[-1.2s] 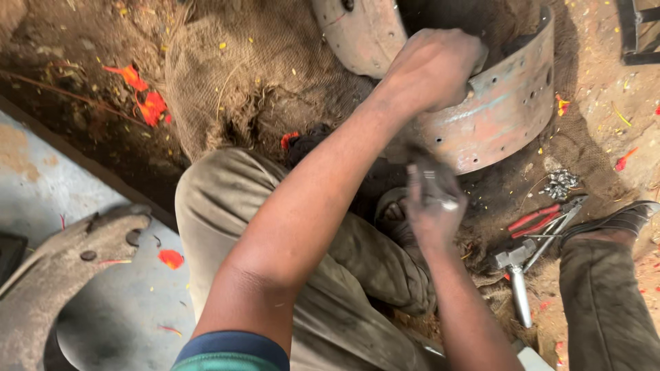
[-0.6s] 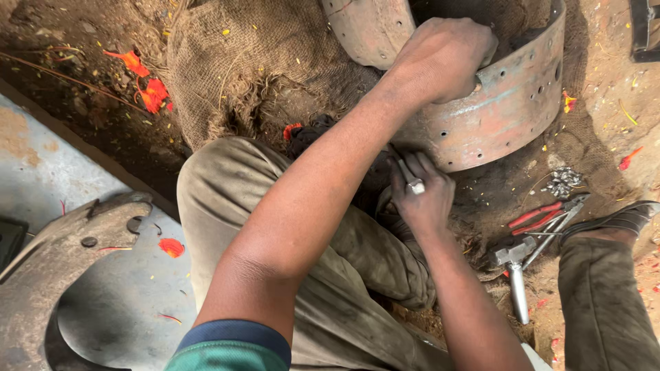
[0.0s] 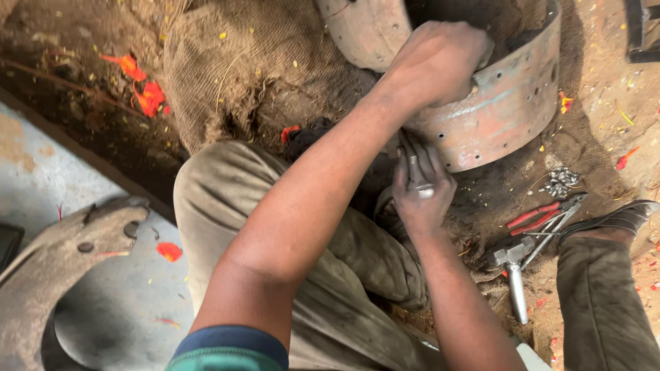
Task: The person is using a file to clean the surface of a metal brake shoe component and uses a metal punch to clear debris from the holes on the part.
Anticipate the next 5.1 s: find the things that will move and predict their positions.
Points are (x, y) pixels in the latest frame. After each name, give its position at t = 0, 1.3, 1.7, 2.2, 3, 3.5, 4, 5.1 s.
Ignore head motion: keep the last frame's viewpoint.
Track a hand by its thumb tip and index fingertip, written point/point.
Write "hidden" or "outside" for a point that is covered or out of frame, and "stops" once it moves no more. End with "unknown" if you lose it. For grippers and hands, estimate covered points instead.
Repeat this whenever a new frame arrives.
curved metal brake shoe with holes: (493, 111) (492, 111) (501, 111) (498, 113) (503, 107) (526, 138) (582, 191) (615, 264)
flat metal file: (406, 147) (436, 174) (445, 178) (438, 171) (435, 125) (548, 277) hidden outside
left hand: (454, 70)/(469, 63) (457, 65)/(469, 55) (459, 62)/(471, 55) (462, 70)/(472, 58) (459, 71)/(469, 61) (484, 75)/(498, 64) (474, 103)/(531, 80) (494, 206)/(487, 191)
right hand: (404, 156)/(405, 145) (427, 181)/(430, 186) (444, 180)/(445, 179) (431, 174)/(432, 170) (431, 130)/(433, 119) (533, 285)/(539, 261) outside outside

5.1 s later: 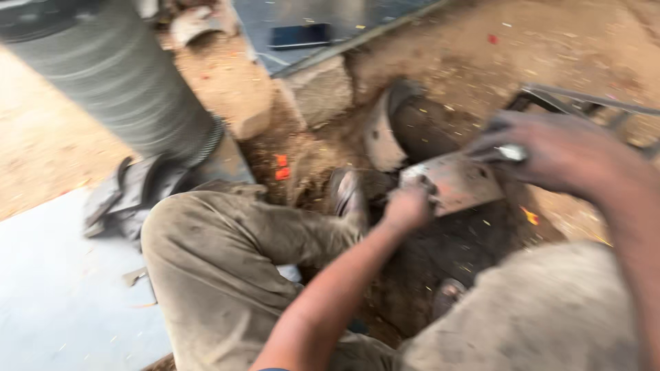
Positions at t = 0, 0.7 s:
curved metal brake shoe with holes: (456, 182) (432, 158)
flat metal file: (483, 156) (533, 155)
left hand: (430, 204)/(424, 197) (394, 203)/(393, 197)
right hand: (504, 177)/(481, 154) (531, 169)/(516, 151)

